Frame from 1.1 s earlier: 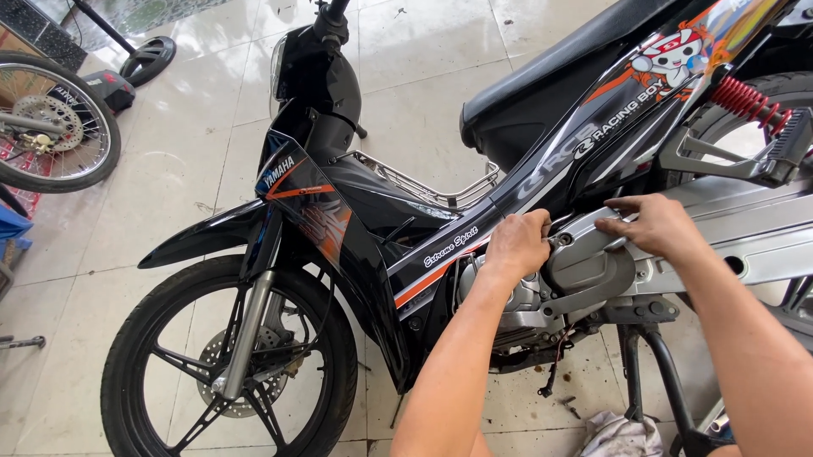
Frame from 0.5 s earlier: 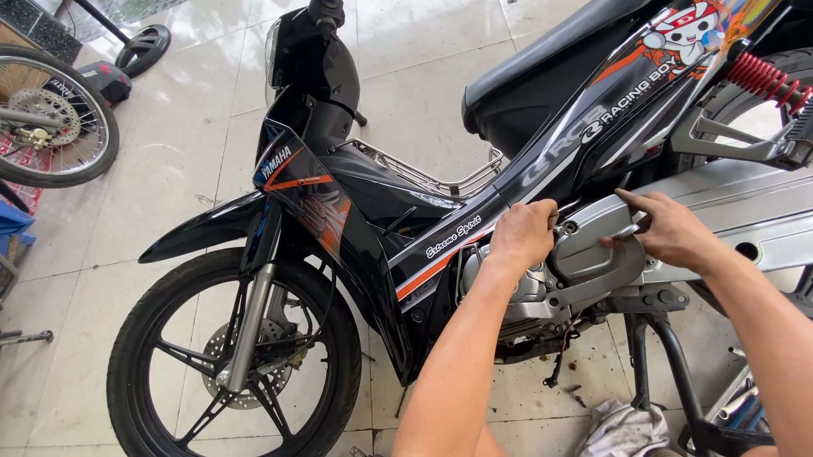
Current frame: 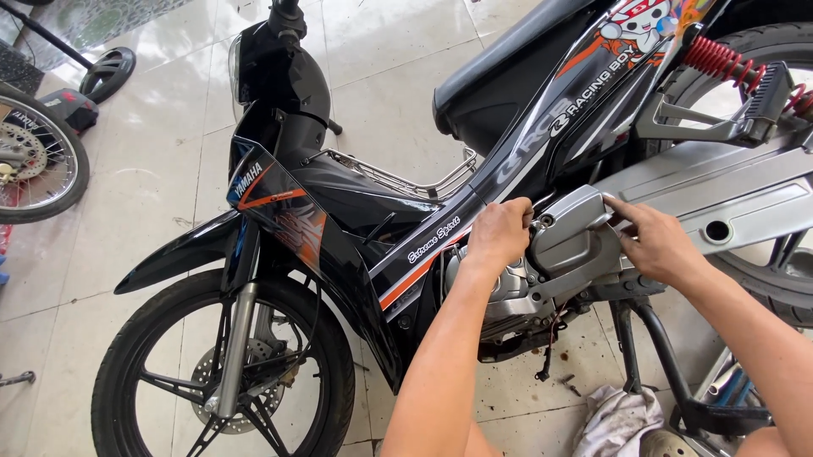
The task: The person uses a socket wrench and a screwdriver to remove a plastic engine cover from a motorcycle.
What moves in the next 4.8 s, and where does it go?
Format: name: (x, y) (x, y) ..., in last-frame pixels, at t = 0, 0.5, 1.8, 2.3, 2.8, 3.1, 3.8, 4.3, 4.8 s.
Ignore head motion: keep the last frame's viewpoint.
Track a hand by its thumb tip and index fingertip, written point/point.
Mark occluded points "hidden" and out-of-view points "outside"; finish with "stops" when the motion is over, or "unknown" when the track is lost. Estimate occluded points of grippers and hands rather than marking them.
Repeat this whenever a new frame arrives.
crumpled white rag: (617, 423) (617, 423) (617, 423) (617, 423) (617, 423) (617, 423) (617, 423) (617, 423) (612, 456)
left hand: (514, 228)/(527, 229) (511, 225)/(526, 227) (515, 202)/(520, 194) (534, 208)/(529, 202) (536, 230)/(529, 197) (542, 246)/(520, 221) (524, 218)/(517, 217) (528, 231)/(521, 219) (507, 266)/(506, 244)
right hand: (620, 238)/(604, 193) (600, 213)/(600, 184) (580, 208)/(588, 201) (579, 209)/(591, 211) (569, 208)/(586, 195) (570, 245)/(578, 185) (596, 246)/(590, 189) (664, 281)/(686, 285) (607, 449)/(600, 433)

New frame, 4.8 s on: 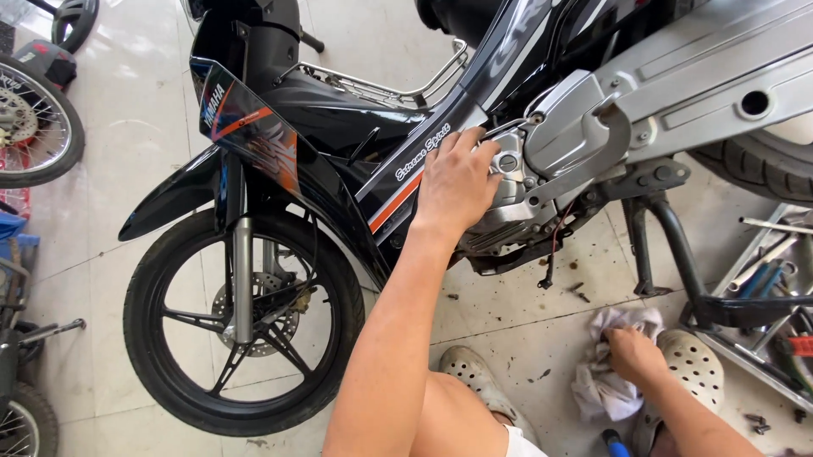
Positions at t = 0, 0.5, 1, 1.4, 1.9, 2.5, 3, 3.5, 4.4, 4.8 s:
crumpled white rag: (610, 362) (565, 357) stops
small dark bolt: (582, 296) (574, 292) (576, 302) (582, 233) hidden hidden hidden hidden hidden hidden
left hand: (497, 178)/(495, 153) (495, 171)/(493, 147) (500, 160)/(497, 143) (507, 128)/(510, 118) (518, 121)/(524, 120) (501, 119)/(520, 119) (501, 124)/(520, 119) (508, 124)/(523, 115) stops
right hand: (612, 355)/(605, 341) (565, 300)/(572, 286) (568, 299)/(570, 292) (591, 243)/(596, 222) (565, 110)/(533, 111) (547, 112)/(545, 128) (547, 114)/(544, 122) (546, 108)/(554, 125) (539, 115)/(555, 117) (545, 122)/(546, 119)

